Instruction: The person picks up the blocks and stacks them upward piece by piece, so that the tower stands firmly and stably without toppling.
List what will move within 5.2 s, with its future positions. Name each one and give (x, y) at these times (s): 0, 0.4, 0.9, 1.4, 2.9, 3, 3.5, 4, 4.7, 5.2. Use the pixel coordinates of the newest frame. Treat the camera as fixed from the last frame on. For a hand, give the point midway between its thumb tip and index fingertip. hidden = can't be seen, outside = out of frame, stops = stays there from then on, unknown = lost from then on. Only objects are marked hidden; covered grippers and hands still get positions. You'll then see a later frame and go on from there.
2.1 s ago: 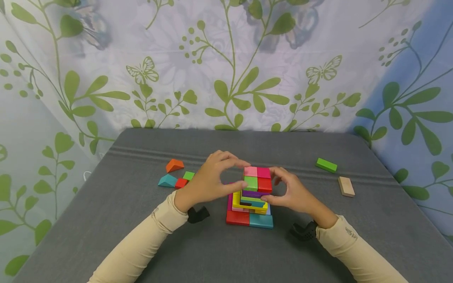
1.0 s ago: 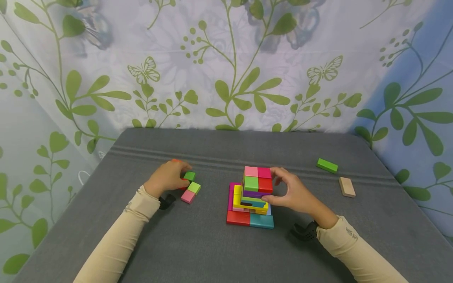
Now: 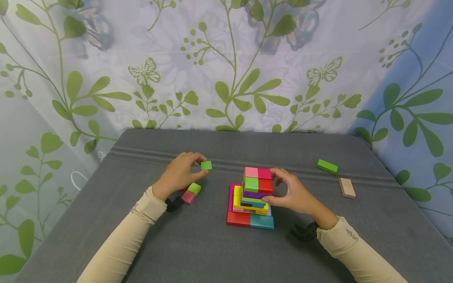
small green square block: (206, 165) (219, 161) (240, 161) (252, 167) stops
small lime square block: (194, 189) (194, 189) (194, 189) (194, 189) (194, 189) (195, 188) (202, 184) (206, 182) (244, 154) (268, 168)
left hand: (209, 169) (223, 164) (243, 165) (255, 171) (195, 186) (195, 188) (205, 184) (209, 185) (246, 158) (271, 171)

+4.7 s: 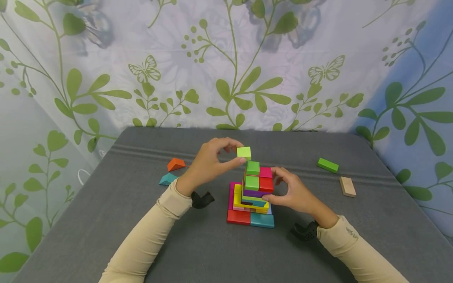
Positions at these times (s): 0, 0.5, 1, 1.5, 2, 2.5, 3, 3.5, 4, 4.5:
small lime square block: (244, 153) (269, 167) stops
small pink square block: (187, 194) (187, 194) (187, 194) (187, 194) (187, 194) (188, 195) (191, 192) (213, 186) (242, 176) (252, 181)
left hand: (246, 157) (271, 171) (268, 172) (268, 171) (227, 171) (195, 190) (192, 195) (214, 189) (242, 181) (251, 183)

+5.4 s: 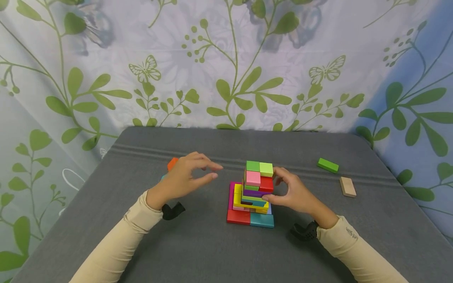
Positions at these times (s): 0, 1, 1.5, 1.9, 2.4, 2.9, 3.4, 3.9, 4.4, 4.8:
small red square block: hidden (185, 182) (192, 184) (209, 177) (250, 167) (268, 178) stops
left hand: (221, 175) (190, 184) (195, 188) (211, 180) (250, 171) (269, 180) (263, 174) (252, 174) (252, 174) (253, 178)
right hand: (268, 186) (268, 186) (268, 186) (267, 186) (267, 186) (267, 186) (267, 186) (273, 174) (289, 169) (349, 168)

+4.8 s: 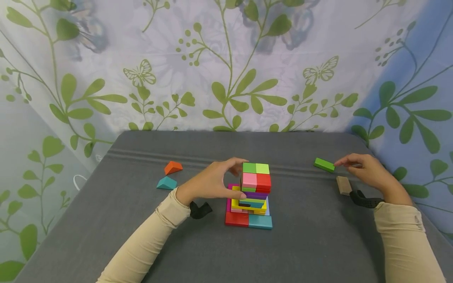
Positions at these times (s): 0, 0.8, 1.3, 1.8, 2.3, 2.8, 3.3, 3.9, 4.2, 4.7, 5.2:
natural wood rectangular block: (344, 186) (319, 186) (291, 161) (264, 161) (257, 165) stops
long green rectangular block: (324, 165) (324, 165) (324, 165) (324, 165) (324, 165) (324, 165) (324, 165) (309, 153) (296, 148) (281, 155) (259, 177)
right hand: (344, 167) (328, 185) (304, 167) (276, 165) (269, 166) (319, 147) (335, 161) (319, 156) (308, 152) (294, 160) (273, 180)

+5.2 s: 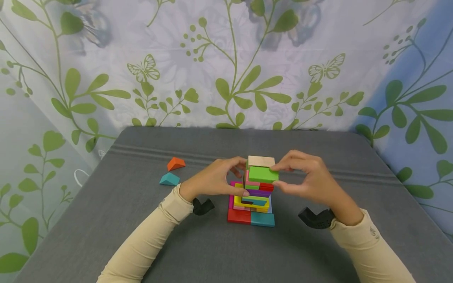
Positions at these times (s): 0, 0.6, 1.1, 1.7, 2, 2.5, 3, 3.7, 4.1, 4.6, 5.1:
teal triangular block: (169, 179) (169, 179) (169, 179) (169, 179) (169, 179) (169, 179) (169, 179) (175, 175) (200, 153) (243, 148) (263, 157)
left hand: (252, 180) (252, 171) (252, 171) (252, 171) (252, 171) (241, 166) (192, 170) (175, 176) (197, 154) (241, 148) (263, 157)

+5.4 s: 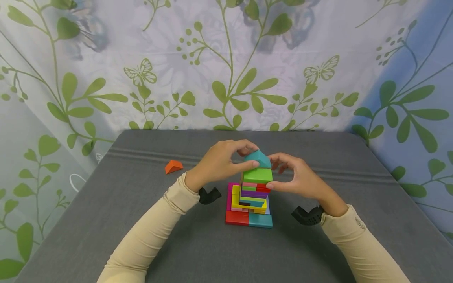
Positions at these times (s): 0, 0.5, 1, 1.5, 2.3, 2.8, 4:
orange triangular block: (174, 167) (174, 167) (174, 167) (175, 165) (208, 156) (236, 162) (258, 170)
left hand: (260, 160) (258, 157) (206, 148) (177, 163) (212, 156) (239, 164) (254, 162)

